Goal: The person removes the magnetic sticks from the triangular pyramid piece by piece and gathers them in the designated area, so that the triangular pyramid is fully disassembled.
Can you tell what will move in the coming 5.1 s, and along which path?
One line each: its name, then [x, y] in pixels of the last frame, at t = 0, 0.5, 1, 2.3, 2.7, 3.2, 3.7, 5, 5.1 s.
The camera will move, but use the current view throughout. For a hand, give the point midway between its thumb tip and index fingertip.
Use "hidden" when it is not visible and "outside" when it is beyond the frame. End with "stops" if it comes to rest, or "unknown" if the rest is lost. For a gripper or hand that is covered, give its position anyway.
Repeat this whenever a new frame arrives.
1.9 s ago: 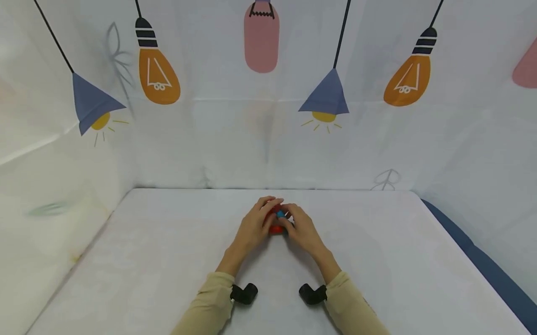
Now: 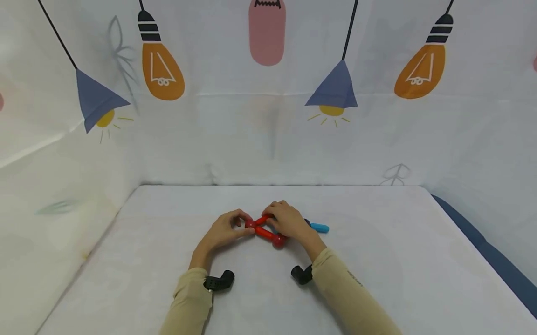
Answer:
red magnetic ball: [249, 224] [249, 228] [250, 227] [255, 199] stops
red magnetic ball: [279, 241] [279, 242] hidden [295, 236] [295, 236] [296, 235] [298, 234] [292, 250] [291, 251]
dark blue magnetic ball: [280, 212] [281, 212] [283, 213] [283, 213] [286, 213] [288, 213] [291, 212] [286, 219] [285, 221]
dark blue magnetic ball: [306, 223] [308, 226] [311, 225] [311, 225] [316, 225] [317, 225] [319, 225] hidden hidden
red magnetic stick: [264, 234] [265, 235] [263, 233] [273, 237] [273, 236] [262, 233] [229, 211] stops
red magnetic stick: [262, 221] [265, 216] [269, 217] [269, 217] [274, 217] [274, 217] [277, 217] [274, 225] [272, 227]
light blue magnetic stick: hidden hidden hidden [287, 224] [287, 223] [288, 222] [290, 221] [289, 234] [287, 235]
light blue magnetic stick: [320, 228] [322, 231] [326, 231] [326, 231] [330, 232] [331, 231] stops
left hand: [253, 229] [252, 232] [253, 231] [259, 201] [273, 241] [263, 237] [228, 214] [269, 227] [274, 231]
right hand: [265, 222] [266, 218] [266, 239] [283, 245] [282, 244] [284, 242] [286, 242] [289, 222] [289, 223]

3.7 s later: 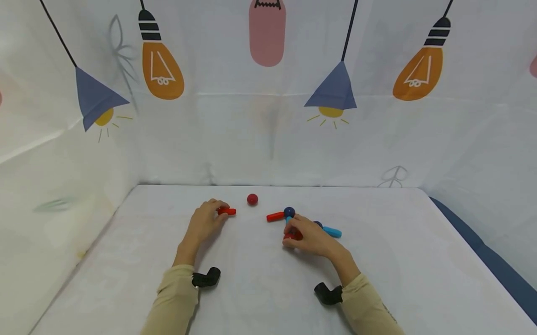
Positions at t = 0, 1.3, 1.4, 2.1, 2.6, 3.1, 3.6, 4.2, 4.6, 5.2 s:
red magnetic ball: [297, 234] [290, 251] [289, 252] [291, 256] [291, 256] [291, 256] [292, 257] [290, 259] [288, 262] [292, 258]
dark blue magnetic ball: [289, 212] [285, 219] [283, 221] [280, 226] [281, 226] [281, 226] [280, 227] [278, 229] [274, 231] [268, 234]
red magnetic stick: [275, 217] [273, 225] [270, 228] [267, 235] [244, 224] [226, 220] stops
light blue magnetic stick: [289, 221] [287, 234] [286, 235] [285, 240] [285, 240] [285, 239] [285, 241] [283, 243] [279, 245] [279, 246]
red magnetic stick: hidden [297, 223] [295, 224] [294, 226] [293, 227] [293, 227] [293, 228] [290, 230] [287, 232] [292, 231]
left hand: [227, 214] [267, 227] [272, 231] [266, 236] [242, 227] [223, 222] [222, 221] [242, 218] [276, 234] [271, 238]
right hand: [285, 242] [287, 223] [288, 224] [284, 226] [287, 229] [288, 230] [288, 231] [286, 232] [281, 235] [283, 229]

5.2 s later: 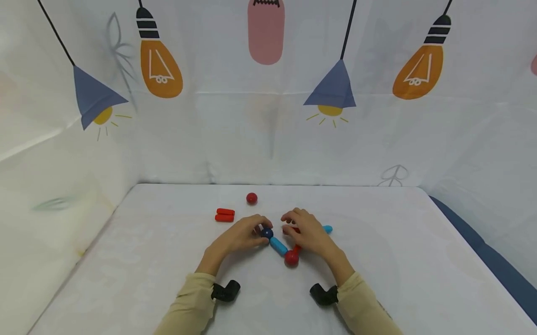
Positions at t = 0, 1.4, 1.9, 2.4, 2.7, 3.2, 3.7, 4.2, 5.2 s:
red magnetic ball: [291, 258] [289, 248] [288, 247] [284, 243] [282, 240] [283, 240] [280, 242] stops
dark blue magnetic ball: [267, 234] [236, 198] stops
light blue magnetic stick: [279, 246] [275, 246] [275, 241] [271, 240] [267, 240] [255, 238] [226, 227] [223, 225] [221, 224]
red magnetic stick: [291, 230] [293, 227] [293, 226] [292, 225] [294, 222] [296, 220] [295, 223] [294, 224] [292, 220]
red magnetic stick: [298, 248] hidden hidden hidden hidden hidden hidden hidden [291, 238]
left hand: [270, 238] [237, 199] [243, 195] [272, 234] [271, 243] [257, 242] [221, 227] [219, 225] [276, 238]
right hand: [282, 229] [274, 249] [275, 250] [272, 248] [273, 247] [277, 248] [274, 250] [274, 251] [286, 242]

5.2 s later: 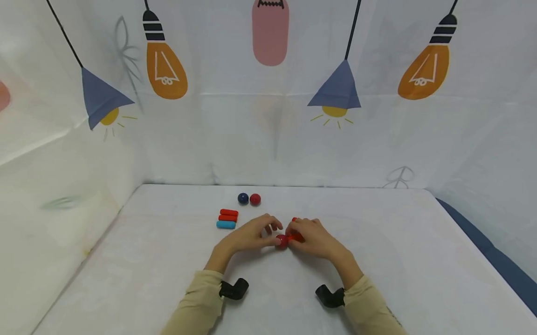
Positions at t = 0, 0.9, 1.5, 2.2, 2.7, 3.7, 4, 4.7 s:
red magnetic ball: [281, 242] [276, 236] [268, 201] stops
light blue magnetic stick: hidden hidden hidden hidden hidden [305, 227] [303, 227] [280, 221]
red magnetic stick: [295, 221] hidden hidden hidden hidden [277, 235] [275, 237] [278, 244]
red magnetic stick: [294, 238] [288, 236] [282, 242] [278, 246] [279, 246] [290, 252] [294, 253] [298, 229]
left hand: [280, 239] [278, 243] [271, 205] [270, 200] [281, 223] [279, 240] [277, 241] [278, 249]
right hand: [289, 243] [285, 242] [278, 247] [273, 253] [274, 252] [288, 254] [290, 254] [298, 240]

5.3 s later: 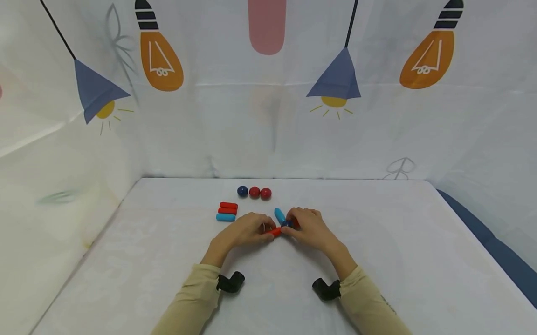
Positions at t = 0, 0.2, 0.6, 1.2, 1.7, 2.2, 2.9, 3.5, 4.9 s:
light blue magnetic stick: [280, 216] [276, 221] [273, 222] [273, 224] [272, 226] [268, 230] [263, 236] [237, 222] hidden
red magnetic stick: [274, 233] [274, 233] [259, 234] [225, 222] stops
left hand: [275, 237] [276, 237] [259, 237] [222, 225] [225, 224] [269, 231] [268, 241] [240, 226] [250, 229]
right hand: [285, 228] [285, 229] [283, 230] [283, 230] [283, 231] [279, 236] [279, 235] [279, 236] [293, 236]

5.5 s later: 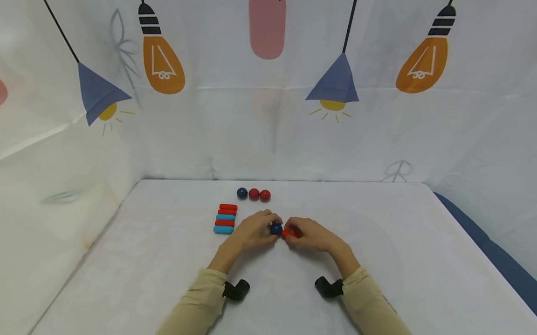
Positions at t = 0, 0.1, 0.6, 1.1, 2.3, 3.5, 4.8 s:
dark blue magnetic ball: [275, 229] [277, 224] [276, 198] [278, 193] [276, 203] stops
red magnetic stick: [289, 234] [290, 238] [290, 239] [290, 238] [288, 239] [274, 235] [220, 238]
left hand: [280, 233] [280, 229] [280, 201] [281, 196] [279, 239] [269, 240] [210, 241]

